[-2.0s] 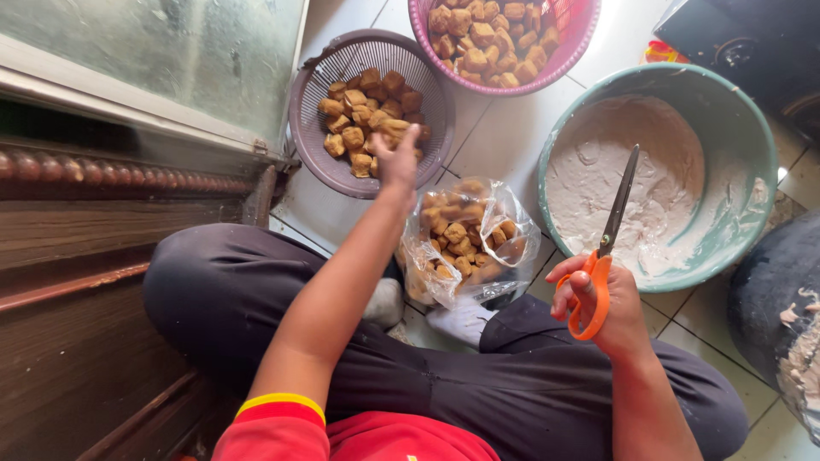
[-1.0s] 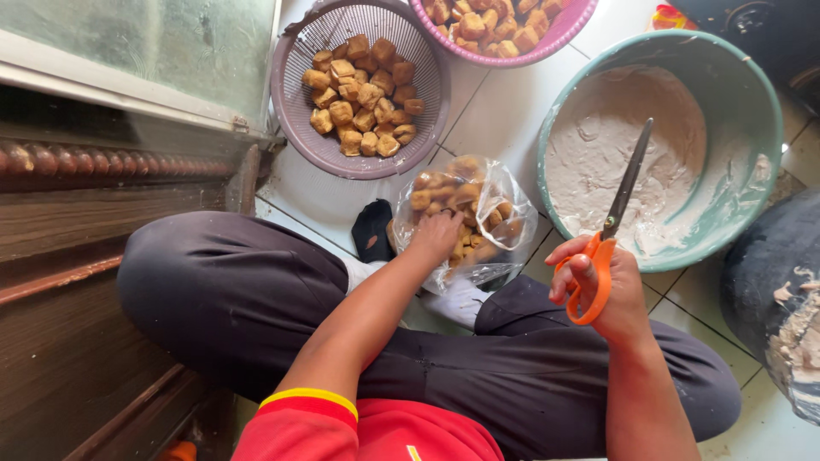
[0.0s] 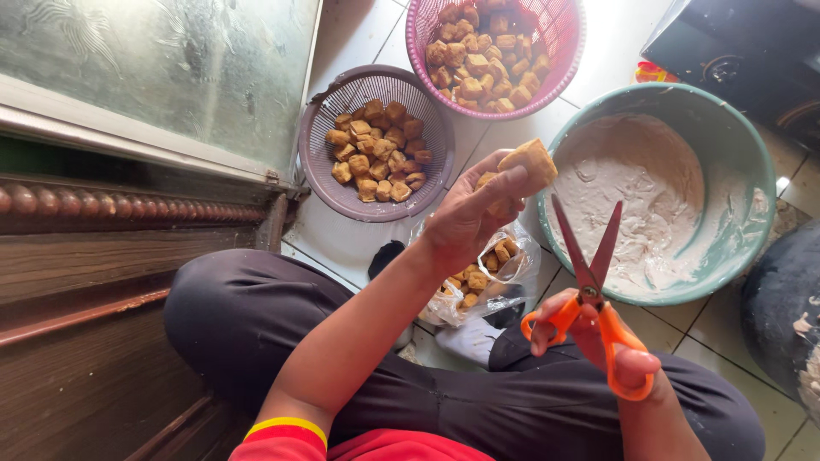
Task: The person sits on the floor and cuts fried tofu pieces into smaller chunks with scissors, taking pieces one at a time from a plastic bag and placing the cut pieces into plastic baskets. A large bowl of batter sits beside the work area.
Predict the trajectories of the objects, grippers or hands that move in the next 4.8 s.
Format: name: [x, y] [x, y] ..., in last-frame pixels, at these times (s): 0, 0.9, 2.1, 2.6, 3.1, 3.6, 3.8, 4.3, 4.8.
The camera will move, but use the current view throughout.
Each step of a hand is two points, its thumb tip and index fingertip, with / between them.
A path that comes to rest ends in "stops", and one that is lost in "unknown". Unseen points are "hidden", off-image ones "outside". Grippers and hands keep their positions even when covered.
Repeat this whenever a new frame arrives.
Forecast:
orange-handled scissors: [591, 297] [580, 298] [561, 295] [609, 271] [589, 273] [585, 271] [570, 278] [560, 297] [569, 298]
pair of fried tofu pieces: [523, 170] [564, 242] [519, 195] [472, 72] hidden hidden hidden hidden hidden
fried tofu piece: hidden hidden hidden hidden hidden hidden [508, 225] [529, 196] [552, 243]
left hand: [519, 180]/[532, 167] [579, 277]/[579, 242] [524, 203]/[520, 133] [505, 161]/[488, 137] [432, 249]/[437, 229] [454, 285]/[462, 269] [509, 242]/[515, 223] [526, 203]/[535, 151] [555, 266]/[577, 172]
right hand: [661, 360]/[543, 307] [577, 347]/[554, 316] [583, 311]/[521, 314] [605, 310]/[576, 291] [584, 315]/[560, 295] [578, 311]/[556, 293] [594, 319]/[537, 297] [595, 360]/[518, 313] [573, 336]/[529, 312]

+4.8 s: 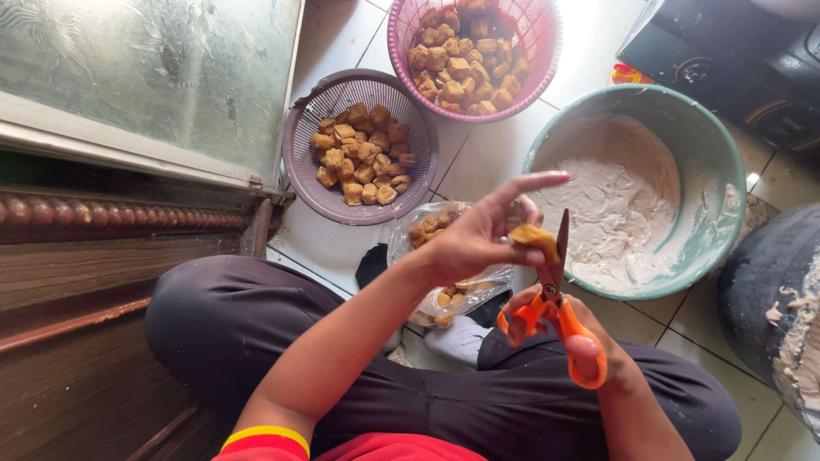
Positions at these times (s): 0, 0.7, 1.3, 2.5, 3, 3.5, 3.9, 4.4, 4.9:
orange-handled scissors: [552, 295] [599, 267] [568, 272] [568, 262] [579, 259] [572, 260] [576, 257] [582, 255] [561, 267]
fried tofu piece: hidden hidden [471, 231] [512, 208] hidden hidden hidden hidden hidden
left hand: [537, 264]/[556, 171] [435, 260]/[439, 247] [465, 237]/[470, 229] [517, 205]/[523, 206] [459, 225]/[450, 221] [460, 294]/[463, 272] [460, 282]/[460, 261] [450, 286]/[451, 267] [483, 201]/[493, 187]
right hand: [557, 332]/[515, 310] [583, 303]/[562, 283] [560, 312]/[537, 292] [549, 286]/[537, 280] [559, 285]/[544, 279] [554, 285]/[540, 280] [556, 283]/[543, 279] [561, 281]/[548, 277] [552, 300]/[531, 289]

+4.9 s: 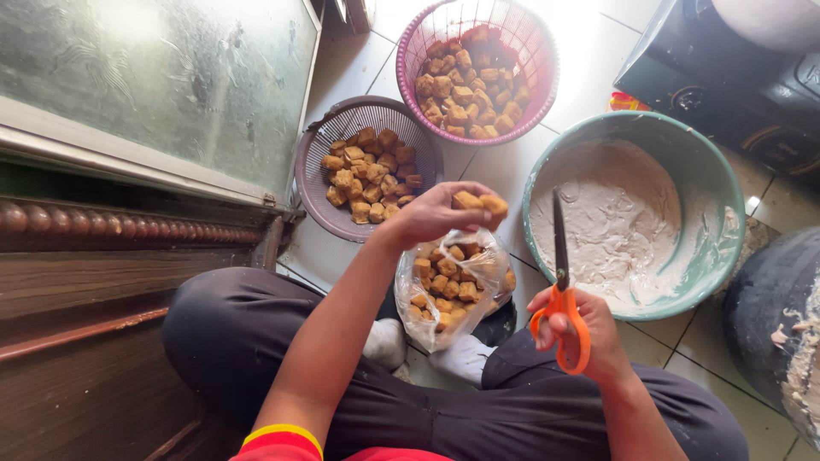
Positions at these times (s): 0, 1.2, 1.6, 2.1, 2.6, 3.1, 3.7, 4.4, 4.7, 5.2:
orange-handled scissors: [562, 286] [573, 289] [563, 297] [571, 290] [571, 284] [583, 286] [576, 287] [554, 306] [568, 309] [572, 295]
pair of fried tofu pieces: [479, 205] [509, 140] [553, 180] [577, 239] [556, 230] hidden hidden hidden hidden hidden
fried tofu piece: hidden hidden hidden hidden hidden hidden hidden [529, 194] [563, 252] [561, 238]
left hand: [487, 221]/[496, 207] [531, 129]/[534, 124] [536, 178]/[558, 173] [576, 257]/[585, 235] [535, 230]/[549, 217] [464, 241]/[461, 243] [434, 282]/[433, 277] [514, 199]/[531, 187] [554, 257]/[562, 240] [540, 242]/[566, 217]
right hand: [554, 317]/[534, 307] [575, 323]/[543, 311] [569, 321]/[524, 320] [553, 322]/[543, 311] [556, 308]/[543, 303] [565, 311]/[550, 307] [559, 314]/[546, 309] [551, 336]/[514, 329] [554, 339]/[526, 330] [558, 328]/[540, 313]

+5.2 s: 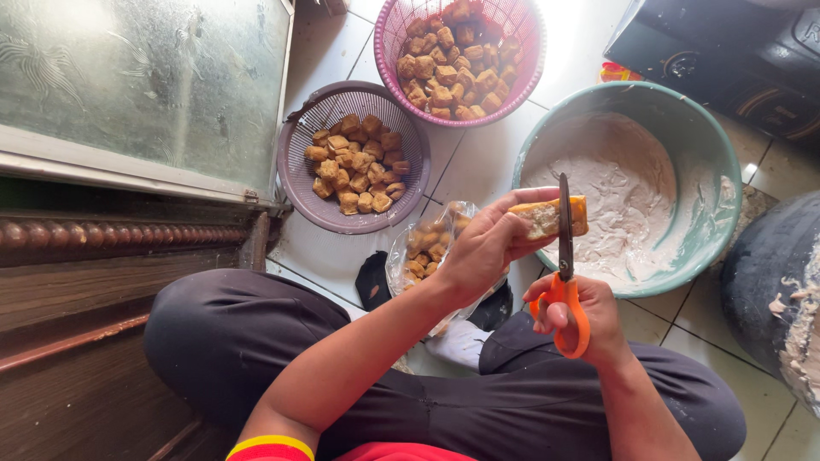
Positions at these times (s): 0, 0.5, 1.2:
orange-handled scissors: [565, 275] [581, 263] [571, 266]
fried tofu piece: [550, 218] [389, 164] hidden
left hand: [528, 223]/[555, 195] [417, 169]/[395, 153] [458, 290]/[462, 277]
right hand: [552, 309]/[533, 295] [561, 288]/[545, 286] [553, 293]/[540, 291]

